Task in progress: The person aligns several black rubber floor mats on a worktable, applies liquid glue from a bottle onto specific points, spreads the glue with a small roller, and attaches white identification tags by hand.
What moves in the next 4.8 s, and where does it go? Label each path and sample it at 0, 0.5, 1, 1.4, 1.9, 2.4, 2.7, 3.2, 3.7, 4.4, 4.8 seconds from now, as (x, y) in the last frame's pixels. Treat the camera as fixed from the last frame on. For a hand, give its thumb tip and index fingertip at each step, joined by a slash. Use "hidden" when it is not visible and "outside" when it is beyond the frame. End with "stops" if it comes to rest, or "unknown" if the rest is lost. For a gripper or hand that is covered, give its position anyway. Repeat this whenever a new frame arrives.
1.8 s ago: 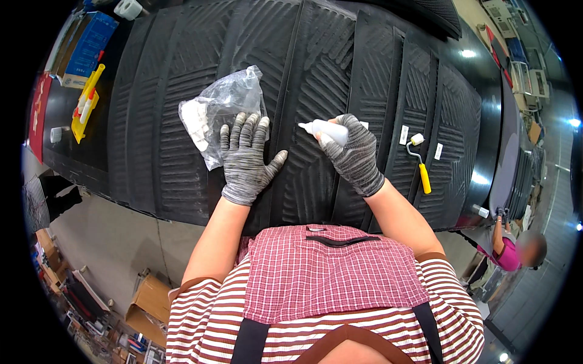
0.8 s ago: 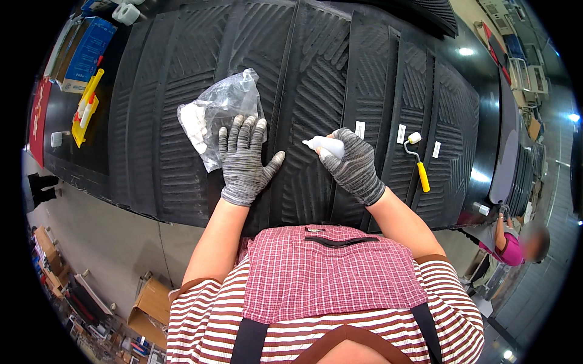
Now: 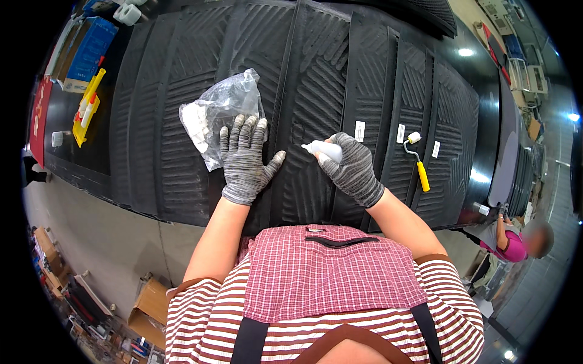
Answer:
white glue bottle: (324, 150) (322, 149) (321, 132) (321, 130) (356, 178) hidden hidden hidden hidden hidden hidden
clear plastic bag of tags: (220, 114) (220, 114) (220, 114) (220, 114) (226, 112) (232, 131) (229, 138) (228, 133) (233, 131) (236, 132) (240, 129)
left hand: (280, 152)/(263, 119) (280, 152)/(263, 120) (280, 152)/(262, 119) (279, 152)/(262, 119) (254, 143)/(249, 120) (244, 168)/(241, 165) (242, 177)/(238, 176) (243, 169)/(236, 164) (209, 163)/(200, 152) (213, 147)/(197, 131) (213, 146)/(201, 132)
right hand: (320, 152)/(328, 142) (318, 151)/(325, 139) (317, 139)/(326, 127) (315, 136)/(323, 124) (367, 172)/(367, 167) (296, 153)/(286, 146) (221, 140)/(227, 137) (221, 135)/(220, 125) (221, 130)/(221, 122) (217, 138)/(226, 123) (227, 138)/(232, 119)

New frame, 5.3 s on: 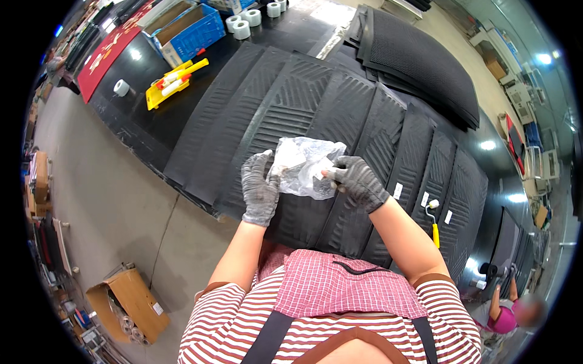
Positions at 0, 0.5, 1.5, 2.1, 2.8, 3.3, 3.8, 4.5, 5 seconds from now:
small roller with yellow handle: (435, 224) (435, 224) (435, 224) (435, 224) (434, 224) (413, 212) (370, 189) (369, 192) (365, 223)
white identification tag: hidden (367, 197) (357, 184) (355, 182) (360, 180) stops
left hand: (274, 169)/(268, 154) (354, 205)/(355, 203) (343, 204)/(347, 196) (343, 202)/(345, 192) (343, 206)/(350, 191) (312, 218)/(322, 209) (276, 183)/(284, 175) (270, 165)/(277, 157) (278, 176)/(282, 160)
right hand: (322, 172)/(327, 177) (371, 203)/(366, 200) (357, 183)/(356, 181) (356, 179)/(356, 177) (428, 238)/(434, 233) (397, 226)/(398, 213) (358, 207)/(367, 193) (359, 210)/(368, 200) (348, 238)/(358, 224)

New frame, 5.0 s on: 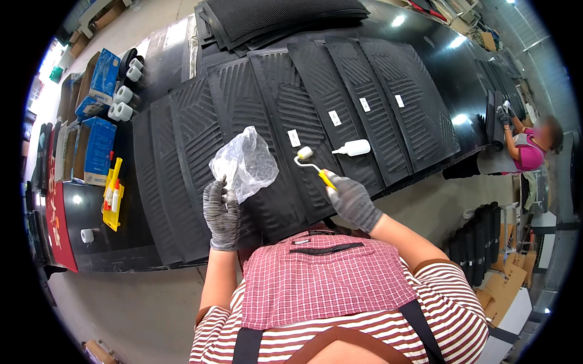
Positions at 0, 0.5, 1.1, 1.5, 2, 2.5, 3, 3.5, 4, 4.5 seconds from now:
white glue bottle: (354, 147) (354, 147) (353, 152) (330, 139) (267, 132) (247, 130) (246, 137) (247, 133) (246, 129) (250, 132)
clear plastic bag of tags: (243, 165) (242, 165) (196, 160) (200, 168) (205, 169) (206, 169) (207, 169) (206, 169) hidden hidden
small roller with yellow handle: (318, 170) (320, 171) (321, 139) stops
left hand: (231, 193)/(223, 178) (249, 193)/(224, 173) (194, 191)/(187, 182) (214, 191)/(207, 181) (219, 192)/(211, 181) stops
right hand: (328, 189)/(327, 171) (326, 189)/(326, 169) (358, 160)/(356, 141) (340, 145)/(339, 136) (277, 133)/(281, 128) (253, 135)/(261, 124) (254, 143)/(260, 129) (256, 137)/(262, 126) (253, 133)/(260, 123) (257, 136)/(264, 124)

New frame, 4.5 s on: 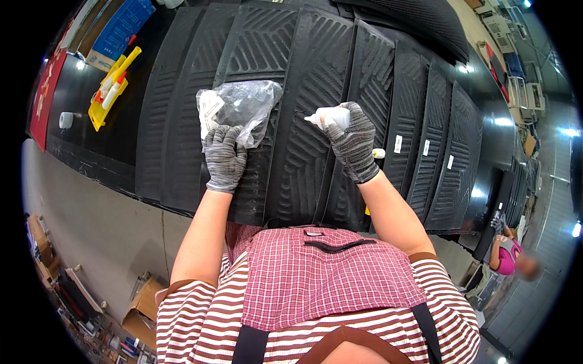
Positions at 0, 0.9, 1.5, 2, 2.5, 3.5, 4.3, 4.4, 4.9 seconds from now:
white glue bottle: (331, 117) (325, 135) (323, 129) (322, 114) (348, 164) hidden (351, 183) stops
clear plastic bag of tags: hidden (237, 112) (237, 111) (237, 111) (237, 110) (248, 126) (267, 131) (282, 134) (212, 130)
right hand: (323, 117)/(336, 108) (318, 136)/(330, 124) (317, 132)/(329, 120) (314, 114)/(327, 103) (367, 157)/(358, 160) (238, 132)/(242, 122) (260, 138)/(265, 128) (274, 161)/(274, 148) (287, 199)/(280, 189)

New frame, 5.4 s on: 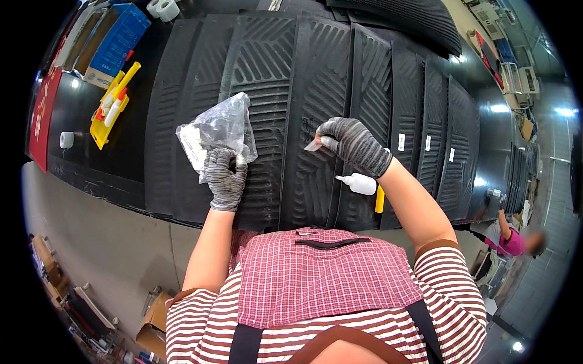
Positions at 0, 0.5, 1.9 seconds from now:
small roller with yellow handle: (380, 193) (380, 193) (373, 163)
white identification tag: (312, 146) (308, 135) (304, 126)
right hand: (321, 141)/(319, 137) (311, 129)/(313, 125) (372, 183)/(378, 172)

